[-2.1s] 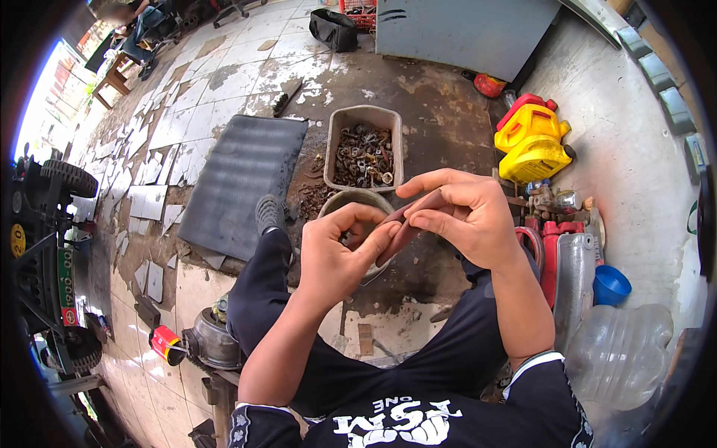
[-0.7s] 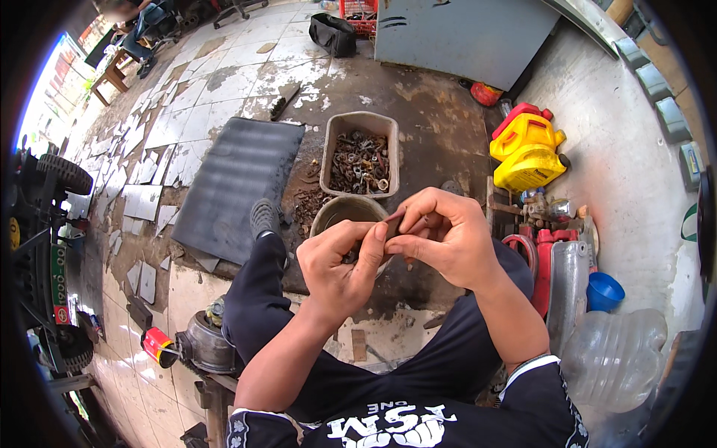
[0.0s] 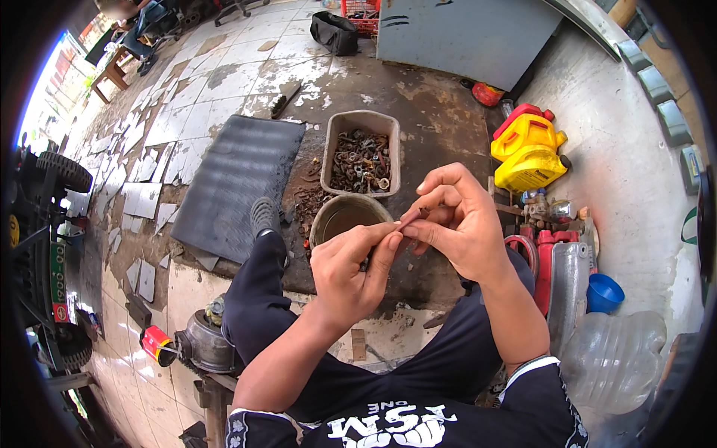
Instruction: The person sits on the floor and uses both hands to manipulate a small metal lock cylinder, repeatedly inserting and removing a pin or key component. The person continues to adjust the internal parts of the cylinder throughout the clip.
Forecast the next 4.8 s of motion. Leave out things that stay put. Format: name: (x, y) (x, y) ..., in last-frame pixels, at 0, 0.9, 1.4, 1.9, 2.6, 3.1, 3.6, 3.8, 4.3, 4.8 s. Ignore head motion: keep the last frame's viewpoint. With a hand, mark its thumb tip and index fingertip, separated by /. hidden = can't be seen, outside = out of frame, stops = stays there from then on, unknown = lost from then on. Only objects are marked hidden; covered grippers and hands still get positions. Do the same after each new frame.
small slotted metal nut: hidden hidden (388, 236) (387, 229) (359, 212) (352, 204) (329, 198) (351, 209) (361, 207) (359, 202)
piece of reddish-brown sandpaper: (408, 222) (418, 221) (423, 219) (403, 204) (369, 206) (365, 215) (377, 200) (362, 206) (366, 205) (365, 201)
left hand: (399, 236)/(395, 229) (409, 245)/(404, 243) (392, 235)/(399, 226) (381, 234)/(379, 215) (357, 223)/(349, 212) (348, 213)/(343, 204) (329, 210)/(324, 191) (346, 221)/(343, 198) (357, 220)/(353, 203) (346, 212)/(349, 195)
right hand: (412, 224)/(417, 208) (412, 226)/(406, 211) (424, 201)/(407, 182) (413, 218)/(410, 200) (385, 226)/(381, 213) (381, 227)/(376, 211) (390, 218)/(386, 198) (381, 224)/(376, 205) (384, 227)/(379, 213) (381, 219)/(375, 204)

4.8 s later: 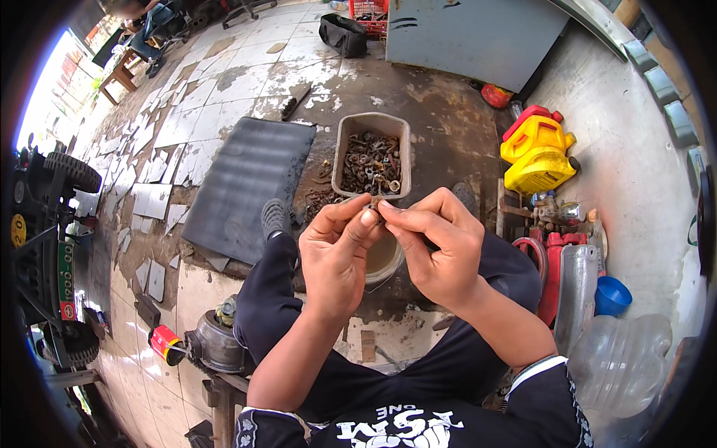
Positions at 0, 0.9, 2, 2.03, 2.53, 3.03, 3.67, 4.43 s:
left hand: (359, 215)/(362, 198) (366, 219)/(365, 202) (367, 212)/(365, 197) (369, 214)/(366, 200) (374, 218)/(369, 200) (367, 215)/(364, 197) (372, 221)/(369, 206) (364, 213)/(363, 199)

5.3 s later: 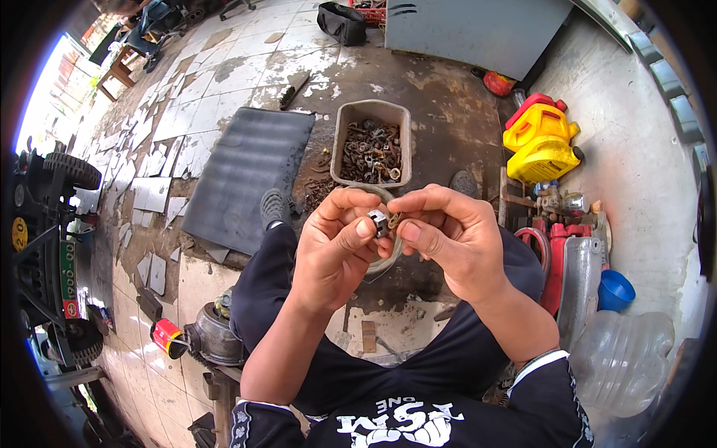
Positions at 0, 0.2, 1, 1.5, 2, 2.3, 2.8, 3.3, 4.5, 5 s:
small slotted metal nut: (378, 223) (382, 226) (375, 209) (391, 217) (386, 213) (385, 209) (368, 218) (384, 220) (384, 240) (377, 236)
piece of reddish-brown sandpaper: (394, 222) (394, 225) (384, 222) (401, 227) (396, 227) (396, 225) (401, 214) (399, 226) (398, 239) (391, 233)
left hand: (361, 223)/(372, 203) (369, 226)/(371, 208) (372, 222)/(369, 209) (380, 224)/(378, 211) (380, 219)/(377, 205) (378, 216)/(375, 202) (352, 218)/(360, 198) (384, 242)/(388, 208) (404, 263)/(400, 211) (401, 255)/(396, 214)
right hand: (405, 231)/(394, 208) (403, 228)/(394, 210) (400, 216)/(389, 208) (408, 210)/(396, 202) (404, 210)/(395, 205) (403, 209)/(394, 203) (411, 212)/(399, 194) (412, 231)/(409, 217) (416, 241)/(410, 230) (410, 235)/(409, 226)

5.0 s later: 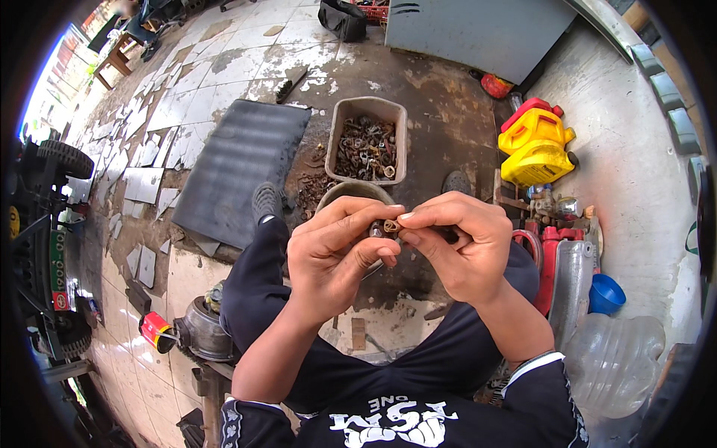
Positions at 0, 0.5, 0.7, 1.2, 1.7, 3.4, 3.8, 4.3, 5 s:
small slotted metal nut: (378, 230) (330, 196) (379, 222) (378, 219) (379, 219) (356, 206) (334, 217) (334, 227) (329, 229)
piece of reddish-brown sandpaper: (392, 227) (392, 199) (413, 201) (416, 211) (397, 220) (385, 218) (396, 220) (398, 223) (399, 217)
left hand: (402, 249)/(397, 209) (326, 208)/(330, 163) (384, 236)/(389, 190) (377, 228)/(386, 196) (372, 227)/(375, 200) (337, 210)/(351, 184) (331, 194)/(342, 201) (386, 211)/(376, 207) (373, 213)/(372, 216)
right hand: (410, 230)/(410, 221) (406, 216)/(404, 201) (427, 213)/(419, 185) (428, 223)/(413, 193) (404, 226)/(400, 209) (391, 216)/(385, 206) (407, 198)/(396, 185) (407, 213)/(403, 197) (412, 208)/(412, 195)

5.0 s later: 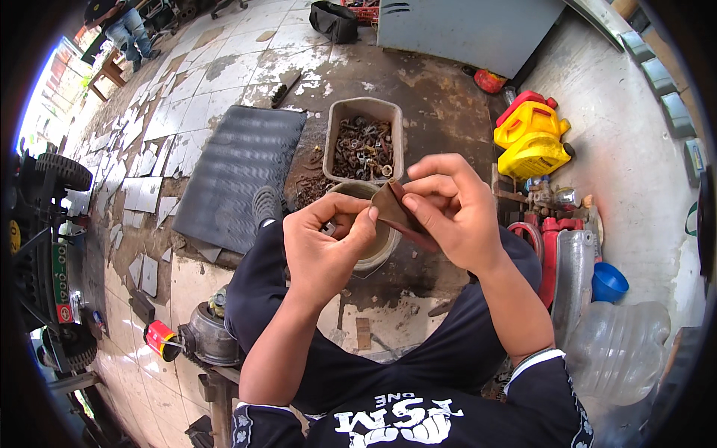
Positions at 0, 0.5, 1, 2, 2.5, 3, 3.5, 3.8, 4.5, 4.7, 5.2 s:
small slotted metal nut: (329, 228) (346, 220) (342, 224) hidden hidden hidden hidden hidden hidden hidden hidden
piece of reddish-brown sandpaper: (398, 213) (394, 200) (393, 208) (398, 228) (403, 206) (402, 215) (396, 229) (410, 231) (400, 231) (398, 225) (404, 219)
left hand: (372, 210)/(370, 213) (383, 211)/(372, 204) (367, 207)/(373, 213) (357, 224)/(377, 223) (392, 210)/(387, 206) (394, 227)/(395, 222) (384, 227)/(398, 231) (398, 226)/(399, 236) (385, 226)/(394, 239) (390, 224)/(395, 235) (389, 231)/(399, 227)
right hand: (410, 203)/(409, 191) (404, 208)/(412, 191) (415, 204)/(416, 198) (436, 222)/(427, 226) (414, 217)/(421, 193) (415, 218)/(414, 201) (426, 230)/(418, 227) (422, 232)/(421, 227) (416, 229)/(415, 222) (414, 237)/(417, 228) (413, 228)/(405, 210)

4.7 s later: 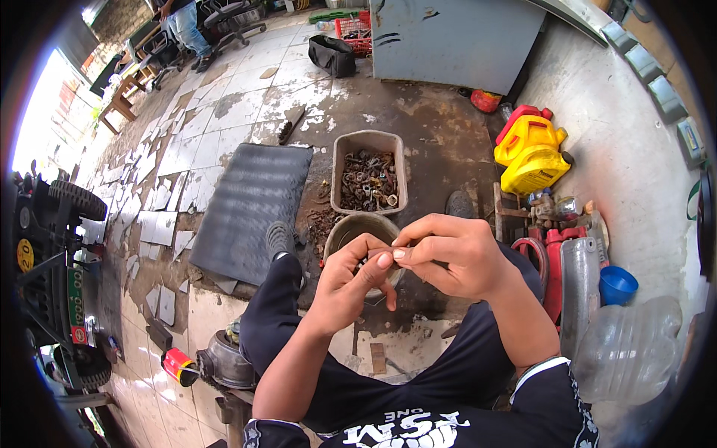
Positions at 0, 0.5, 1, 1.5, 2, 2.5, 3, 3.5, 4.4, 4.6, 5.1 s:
small slotted metal nut: hidden hidden (380, 251) (369, 244) (364, 231) (351, 228) (340, 227) (352, 226) (347, 231) stops
piece of reddish-brown sandpaper: (392, 253) (399, 247) (389, 239) (376, 244) (371, 230) (362, 226) (356, 230) (362, 224) (358, 236) (360, 237) (362, 230)
left hand: (385, 253)/(392, 262) (385, 258)/(396, 255) (378, 258)/(369, 240) (367, 254)/(360, 242) (362, 242)/(356, 230) (347, 236)/(340, 229) (337, 231)/(331, 223) (350, 237)/(343, 227) (343, 239)/(338, 228) (346, 243)/(341, 231) (352, 244)/(348, 226)
right hand: (407, 263)/(408, 255) (407, 254)/(400, 239) (403, 248)/(408, 241) (383, 258)/(387, 246) (382, 248)/(380, 237) (372, 246)/(371, 237) (365, 248)/(363, 238) (370, 240)/(367, 228) (369, 248)/(367, 236) (370, 247)/(368, 236) (376, 243)/(372, 234)

